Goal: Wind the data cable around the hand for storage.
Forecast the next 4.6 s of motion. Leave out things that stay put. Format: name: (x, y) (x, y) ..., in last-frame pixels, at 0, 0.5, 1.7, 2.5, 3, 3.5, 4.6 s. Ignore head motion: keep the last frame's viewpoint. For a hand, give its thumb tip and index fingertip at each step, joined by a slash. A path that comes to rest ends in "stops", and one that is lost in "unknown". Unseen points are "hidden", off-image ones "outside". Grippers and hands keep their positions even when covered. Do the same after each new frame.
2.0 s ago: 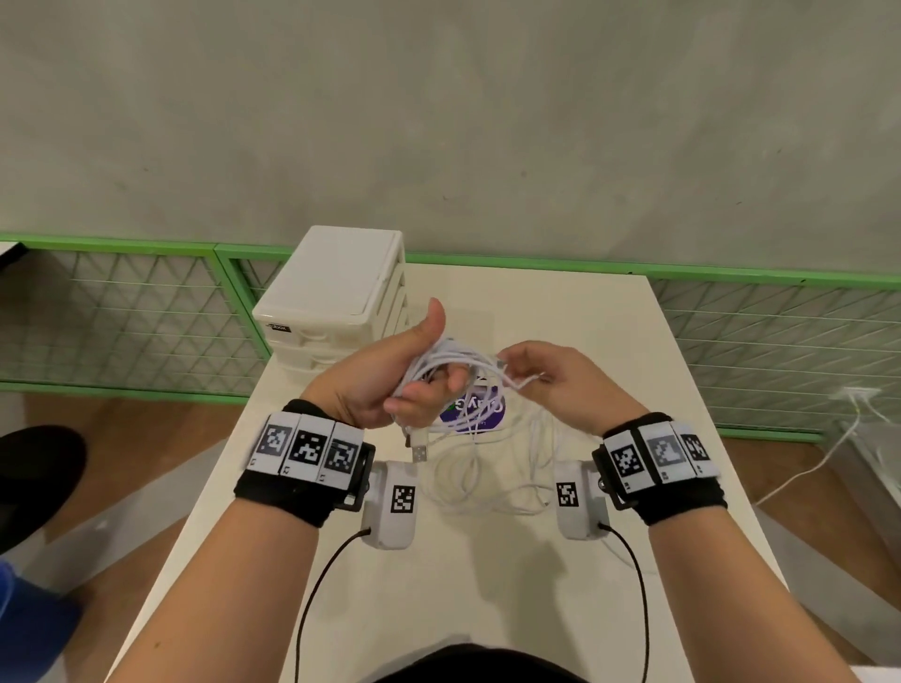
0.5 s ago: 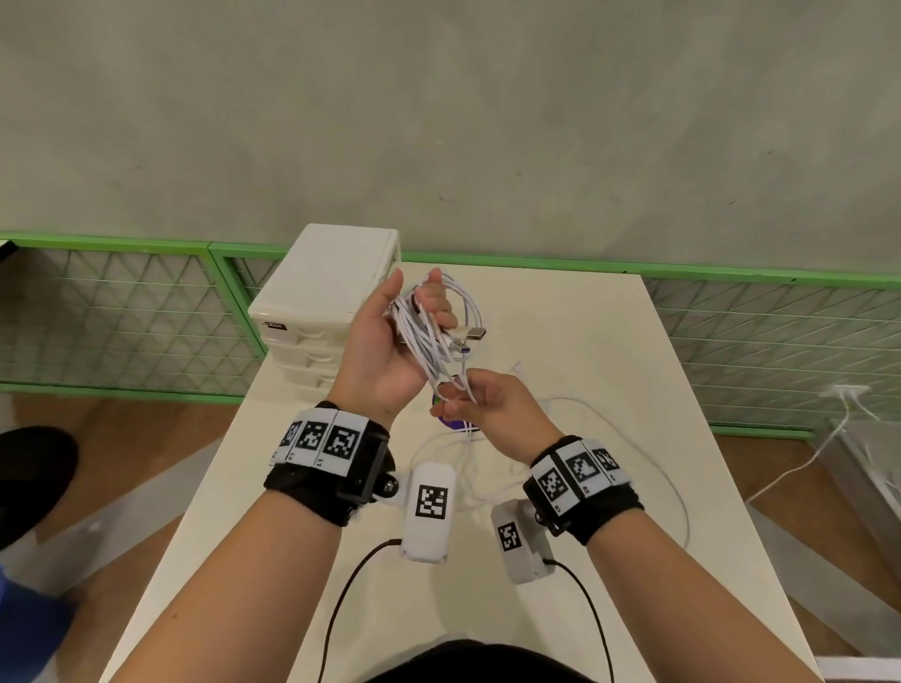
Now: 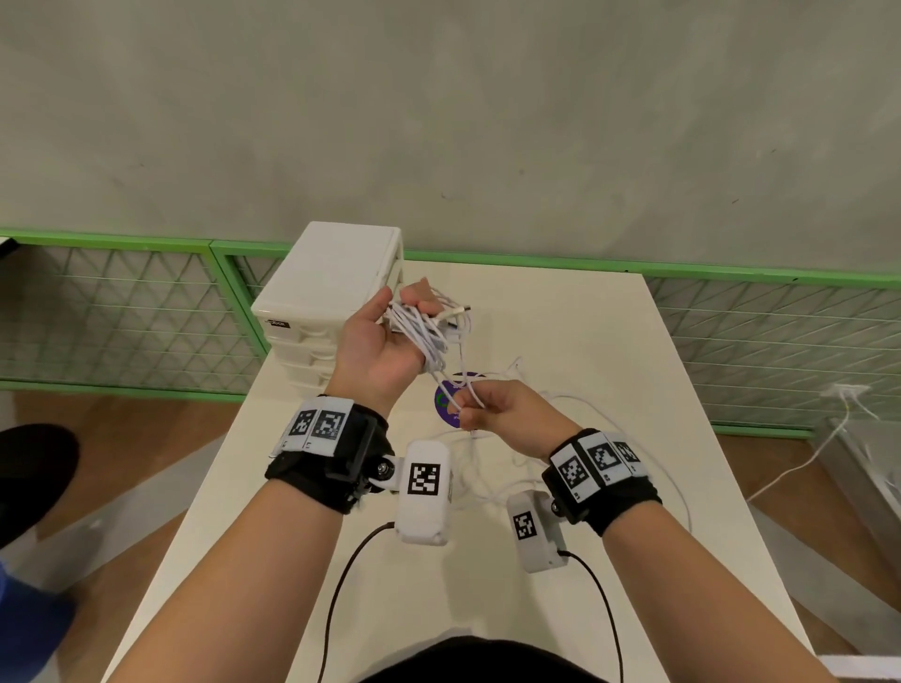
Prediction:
white data cable: (429, 330) (440, 375) (464, 351) (459, 352) (381, 317) (448, 374) (442, 359)
left hand: (402, 293)/(429, 287) (458, 316)/(477, 344) (468, 289)/(468, 313) (454, 306)/(492, 309) (415, 296)/(424, 308) (465, 320)/(479, 380) (428, 274)/(448, 299)
right hand: (461, 417)/(458, 415) (517, 344)/(509, 331) (454, 358)/(443, 338) (436, 398)/(448, 363) (463, 410)/(445, 406) (478, 332)/(486, 317) (461, 402)/(441, 399)

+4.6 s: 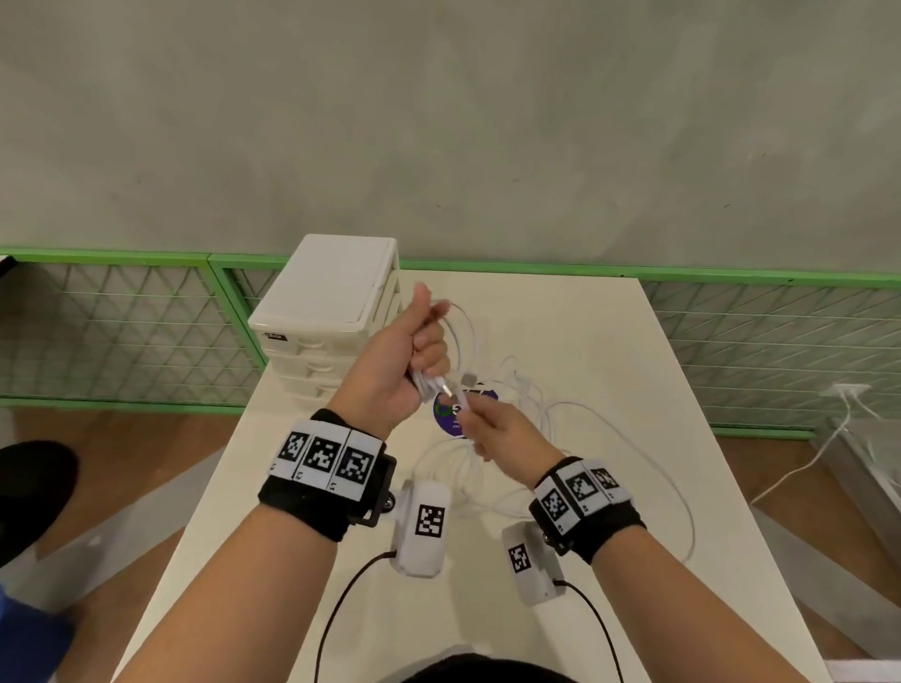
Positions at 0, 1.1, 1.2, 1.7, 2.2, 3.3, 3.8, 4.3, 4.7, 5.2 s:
white data cable: (439, 369) (451, 332) (415, 327) (359, 301) (468, 406) (460, 410) (426, 341) (414, 313) (387, 334) (466, 338)
left hand: (423, 286)/(443, 310) (402, 264)/(426, 294) (380, 258)/(405, 281) (410, 292)/(416, 322) (504, 413)/(483, 443) (487, 437)/(462, 442) (453, 347)/(425, 368) (390, 243)/(407, 267) (437, 343)/(417, 366) (462, 278)/(452, 321)
right hand: (459, 412)/(440, 409) (461, 383)/(461, 402) (461, 385)/(452, 407) (471, 395)/(464, 421) (489, 375)/(492, 372) (497, 389)/(484, 392) (551, 360)/(534, 336) (444, 414)/(427, 420) (496, 380)/(476, 381) (495, 394)/(490, 407)

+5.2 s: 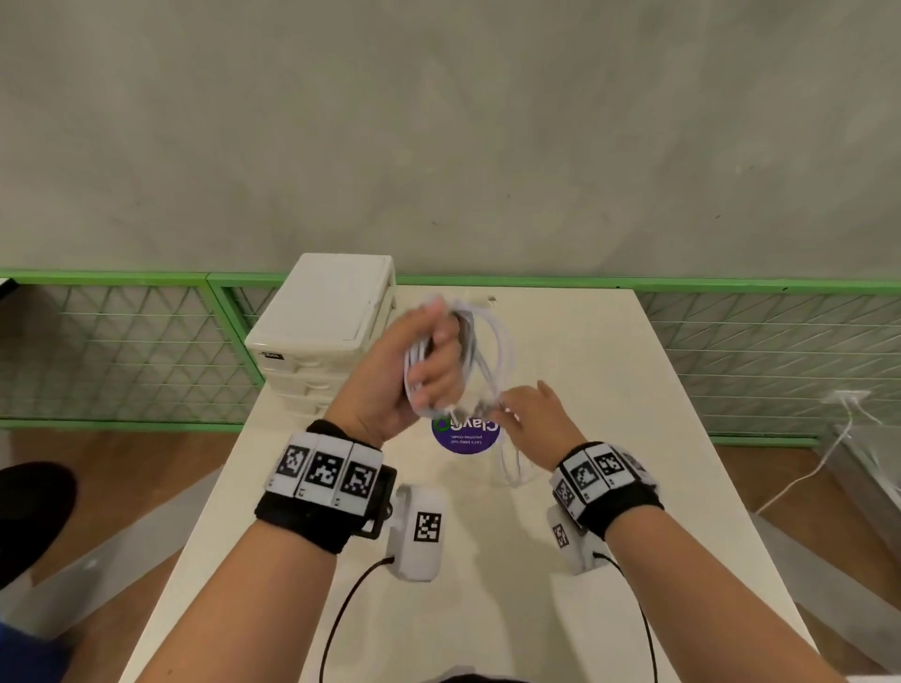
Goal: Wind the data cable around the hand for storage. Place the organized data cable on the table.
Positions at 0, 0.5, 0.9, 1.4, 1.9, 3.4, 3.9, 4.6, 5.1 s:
white data cable: (459, 355) (420, 357) (385, 355) (306, 339) (422, 348) (444, 383) (342, 318) (388, 315) (452, 346)
left hand: (451, 299)/(443, 341) (486, 378)/(443, 405) (431, 393)/(402, 399) (358, 354)/(334, 372) (477, 383)/(438, 389) (477, 414)/(448, 416) (386, 327)/(363, 347) (415, 337)/(403, 348) (477, 370)/(462, 381)
right hand: (490, 410)/(486, 422) (474, 399)/(465, 402) (555, 392)/(544, 382) (647, 433)/(628, 419) (493, 373)/(497, 328) (501, 391)/(492, 384) (544, 426)/(555, 426) (508, 428)/(496, 421) (472, 381)/(456, 351)

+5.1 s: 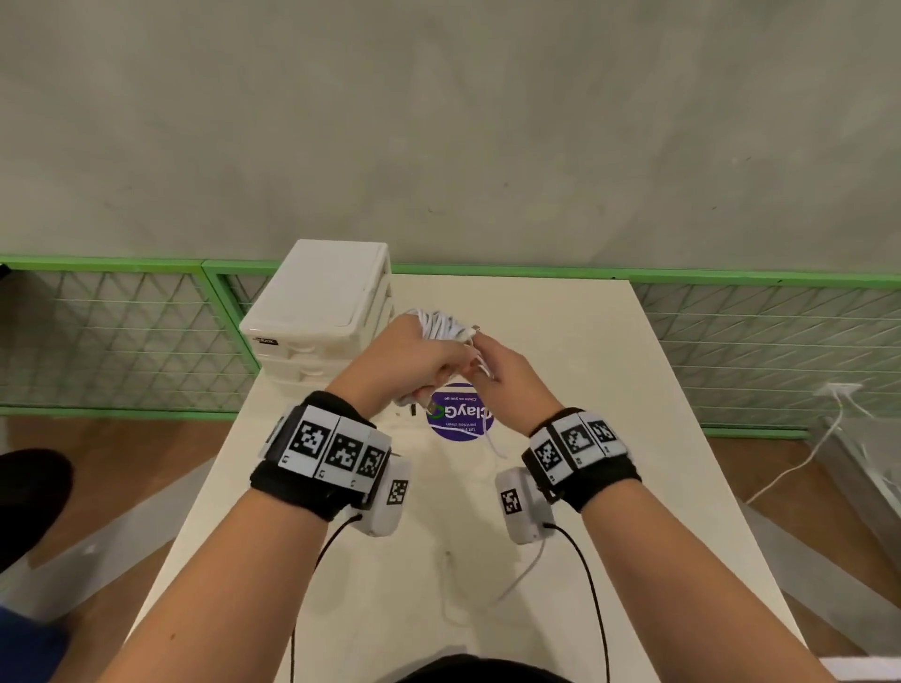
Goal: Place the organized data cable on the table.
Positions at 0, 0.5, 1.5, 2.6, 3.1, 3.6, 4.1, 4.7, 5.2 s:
white data cable: (445, 331) (456, 315) (467, 390) (411, 349) (374, 357) (354, 373) (351, 378) (345, 385) (301, 442)
translucent plastic drawer: (302, 407) (302, 407) (302, 407) (302, 407) (302, 407) (302, 407) (309, 409) (280, 454) (239, 442)
left hand: (469, 354)/(453, 365) (456, 276)/(454, 304) (492, 381)/(488, 387) (400, 311)/(406, 317) (368, 359)/(369, 351) (321, 427)/(322, 427) (332, 418)/(328, 423) (309, 490)/(309, 496) (283, 436)/(277, 423)
right hand: (465, 367)/(449, 336) (462, 388)/(452, 399) (485, 327)/(457, 350) (443, 322)/(411, 327) (399, 309)/(388, 320) (339, 323)/(346, 312) (335, 331)/(341, 318) (333, 341)/(343, 331) (326, 399)/(325, 415)

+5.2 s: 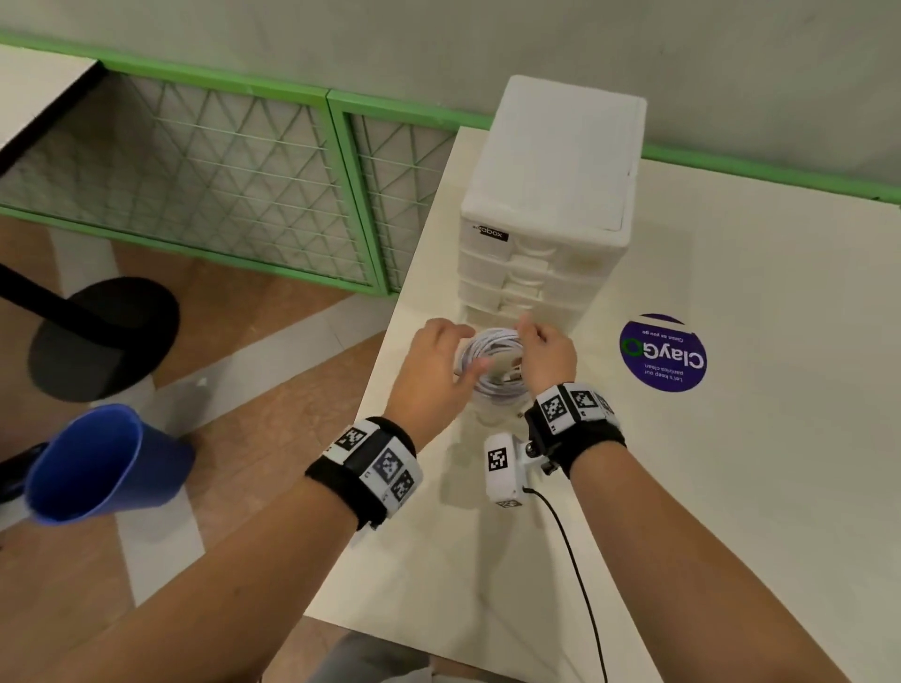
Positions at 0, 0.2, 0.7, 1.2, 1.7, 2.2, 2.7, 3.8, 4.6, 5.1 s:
white data cable: (494, 363) (504, 360) (510, 361) (513, 355) (496, 362) (502, 354) (506, 340) (517, 348) (505, 344) (508, 338)
translucent plastic drawer: (496, 391) (496, 391) (496, 391) (496, 391) (496, 391) (496, 391) (495, 360) (519, 358) (508, 356) (503, 342)
left hand: (488, 358)/(473, 337) (493, 380)/(497, 332) (502, 378)/(493, 326) (496, 373)/(495, 325) (458, 243)/(465, 244) (543, 230)/(536, 197) (536, 224)/(535, 188) (510, 340)/(509, 310) (547, 203)/(537, 166) (561, 225)/(550, 189)
right hand: (524, 314)/(512, 331) (528, 318)/(513, 337) (500, 403)/(522, 355) (469, 432)/(507, 358) (479, 400)/(511, 383) (490, 399)/(511, 350) (497, 391)/(513, 345) (514, 377)/(532, 333) (533, 395)/(541, 358) (528, 378)/(515, 363)

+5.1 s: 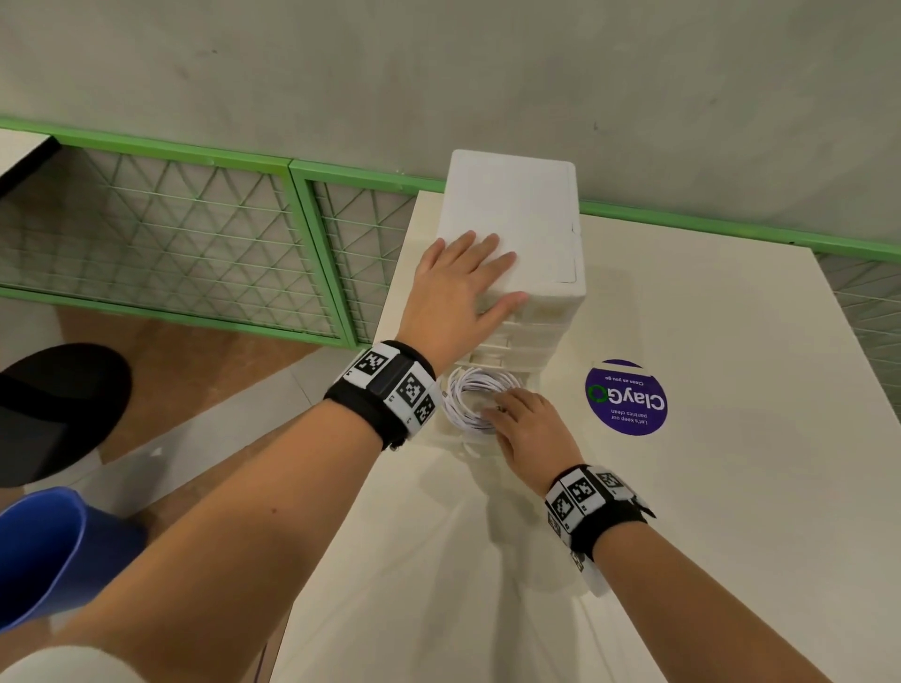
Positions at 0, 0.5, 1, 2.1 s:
white data cable: (479, 396) (480, 393) (488, 385) (478, 366)
translucent plastic drawer: (474, 413) (473, 413) (479, 401) (487, 374)
right hand: (502, 434)/(488, 419) (487, 453)/(491, 414) (460, 430)/(454, 384) (468, 413)/(471, 401)

